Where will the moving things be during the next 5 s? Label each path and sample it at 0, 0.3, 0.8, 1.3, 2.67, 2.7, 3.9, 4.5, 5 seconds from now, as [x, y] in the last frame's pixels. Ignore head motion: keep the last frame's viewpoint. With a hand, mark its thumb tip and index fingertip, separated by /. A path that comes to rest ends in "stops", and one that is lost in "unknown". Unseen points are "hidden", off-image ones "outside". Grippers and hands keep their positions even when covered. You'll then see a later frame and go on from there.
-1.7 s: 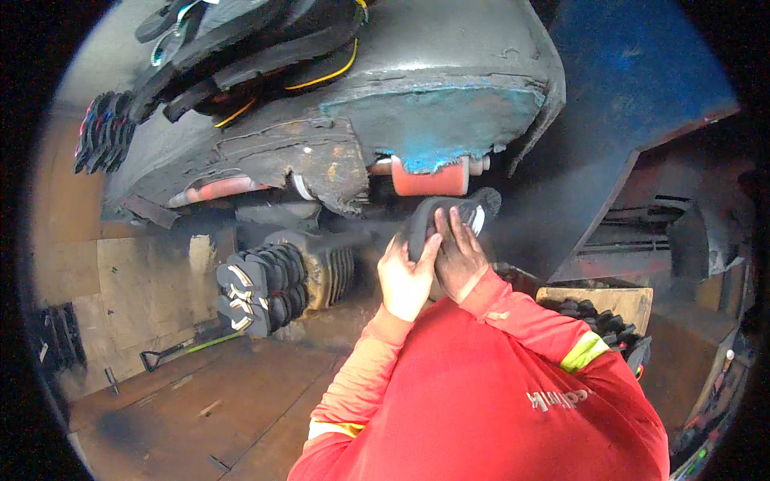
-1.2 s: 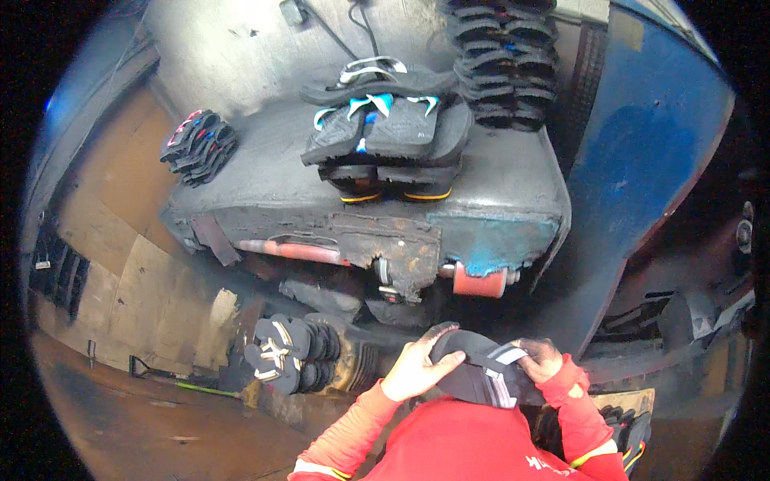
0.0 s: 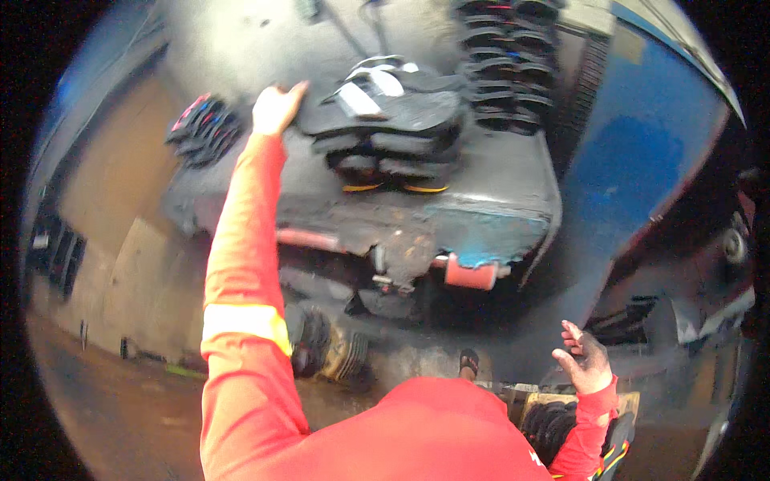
black flip-flop with red-yellow-green straps: hidden hidden hidden hidden [571, 411] [561, 415] [480, 337] [476, 331] [468, 328]
left hand: [308, 81]/[295, 94] [438, 48]/[411, 53] [584, 307]/[569, 282] [587, 299]/[571, 268] [559, 409]/[579, 380] [557, 407]/[574, 378] [473, 334]/[464, 311] [475, 337]/[464, 313] [471, 344]/[459, 319]
right hand: [558, 356]/[569, 323] [535, 351]/[534, 314] [518, 367]/[515, 336] [519, 407]/[525, 376] [583, 407]/[593, 379] [570, 400]/[579, 371] [452, 362]/[463, 331] [449, 361]/[460, 331] [447, 359]/[452, 330]

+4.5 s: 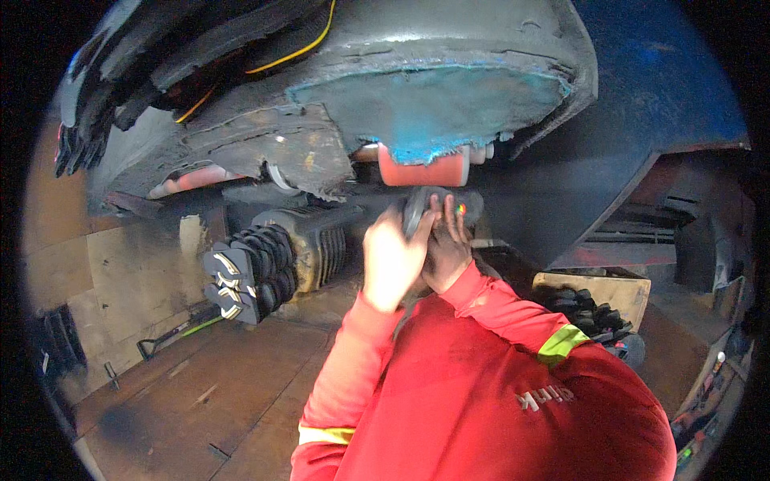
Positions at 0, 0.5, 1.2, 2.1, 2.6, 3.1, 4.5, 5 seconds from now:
black flip-flop with red-yellow-green straps: [438, 210] [425, 210] [392, 225] [410, 212] [396, 221] [388, 224] [389, 214] [379, 218]
left hand: [433, 228]/[411, 193] [426, 243]/[403, 206] [418, 254]/[393, 214] [416, 241]/[374, 195] [413, 251]/[385, 214] [409, 258]/[383, 231] [407, 241]/[378, 229] [389, 257]/[375, 235]
right hand: [413, 251]/[418, 209] [409, 250]/[405, 212] [427, 238]/[438, 203] [431, 191]/[428, 186] [426, 196]/[416, 195] [417, 196]/[408, 200] [415, 187]/[404, 190] [409, 196]/[402, 195]

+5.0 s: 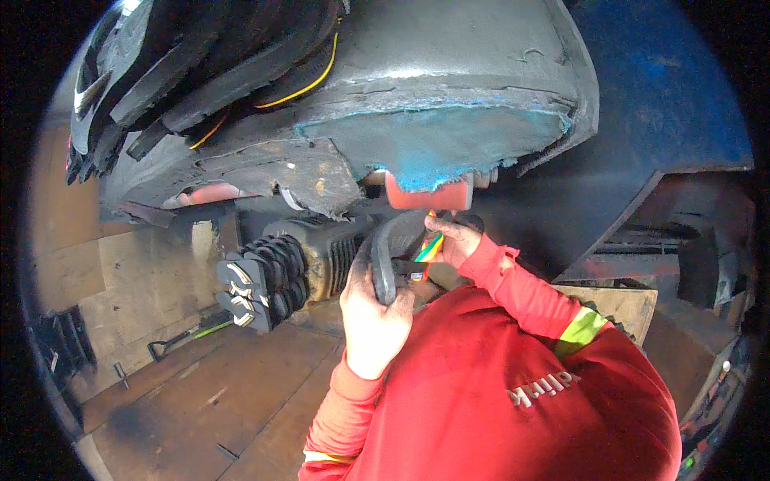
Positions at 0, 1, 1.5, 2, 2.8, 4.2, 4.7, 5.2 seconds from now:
black flip-flop with red-yellow-green straps: [396, 245] [397, 266] [398, 301] [404, 268] [405, 300] [454, 287] [439, 276] [425, 281]
left hand: [406, 288]/[393, 266] [410, 327]/[390, 297] [404, 396]/[370, 332] [400, 343]/[387, 286] [414, 378]/[389, 329] [524, 413]/[533, 399] [430, 305]/[417, 294] [445, 239]/[441, 219]
right hand: [425, 221]/[418, 219] [429, 240]/[434, 211] [415, 293]/[452, 217] [428, 245]/[441, 201] [429, 281]/[427, 213] [461, 273]/[481, 223] [453, 277]/[492, 213] [424, 286]/[426, 216]

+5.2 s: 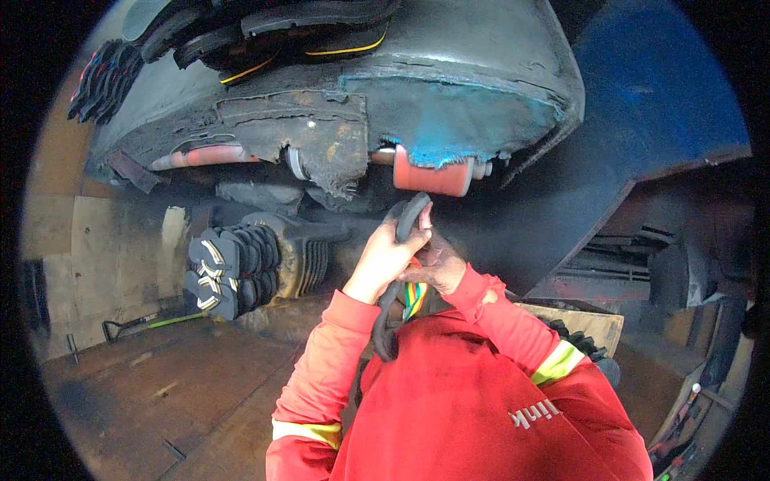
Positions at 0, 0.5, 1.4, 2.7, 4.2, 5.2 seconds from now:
black flip-flop with red-yellow-green straps: [399, 277] [417, 278] [417, 253] [412, 273] [431, 262] [431, 255]
left hand: [423, 236]/[421, 218] [431, 229]/[427, 214] [427, 232]/[423, 210] [422, 224]/[419, 219] [436, 215]/[419, 225] [428, 211]/[417, 224]
right hand: [399, 279]/[406, 214] [418, 263]/[413, 216] [409, 273]/[421, 214] [409, 281]/[406, 230] [424, 267]/[432, 231] [421, 267]/[424, 226]

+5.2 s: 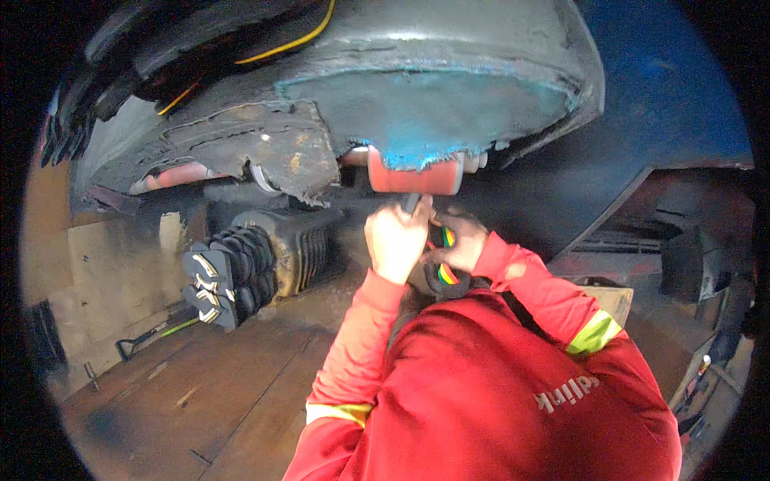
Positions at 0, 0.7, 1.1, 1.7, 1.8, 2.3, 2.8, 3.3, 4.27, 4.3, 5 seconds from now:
black flip-flop with red-yellow-green straps: [433, 247] [421, 237] [425, 224] [428, 214] [426, 217] [436, 212] [435, 214] [391, 229] [401, 225] [397, 226] [392, 230]
left hand: [427, 200]/[416, 214] [423, 211]/[412, 216] [428, 218]/[418, 222] [430, 224]/[408, 235] [433, 219]/[415, 230] [433, 225]/[418, 225] [419, 244]/[407, 234] [392, 250]/[372, 230] [399, 246]/[388, 233] [397, 251]/[387, 236] [395, 261]/[387, 236]
right hand: [424, 259]/[424, 213] [413, 264]/[411, 220] [419, 260]/[416, 219] [425, 256]/[421, 226] [425, 257]/[423, 226] [423, 254]/[416, 220] [427, 256]/[416, 229] [420, 203]/[401, 205] [433, 212]/[412, 207] [430, 214]/[409, 209] [428, 219]/[405, 212]

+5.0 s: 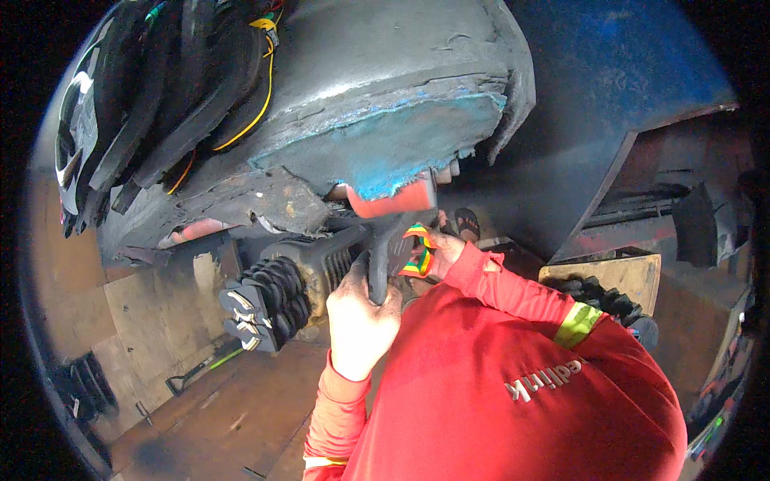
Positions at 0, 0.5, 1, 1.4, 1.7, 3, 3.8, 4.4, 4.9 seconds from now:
black flip-flop with red-yellow-green straps: [392, 247] [399, 248] [393, 279] [403, 246] [405, 253] [403, 250] [402, 255] [406, 280] [426, 267]
left hand: [391, 278]/[381, 257] [388, 287]/[379, 264] [403, 336]/[375, 302] [401, 277]/[394, 258] [398, 297]/[393, 267] [393, 294]/[388, 260] [396, 300]/[389, 265] [423, 281]/[397, 240] [433, 240]/[434, 225]
right hand: [430, 227]/[408, 224] [437, 229]/[416, 218] [416, 245]/[406, 233] [428, 212]/[415, 216] [433, 222]/[419, 218] [425, 214]/[413, 218] [422, 210]/[418, 206] [415, 245]/[415, 209] [434, 202]/[419, 203]

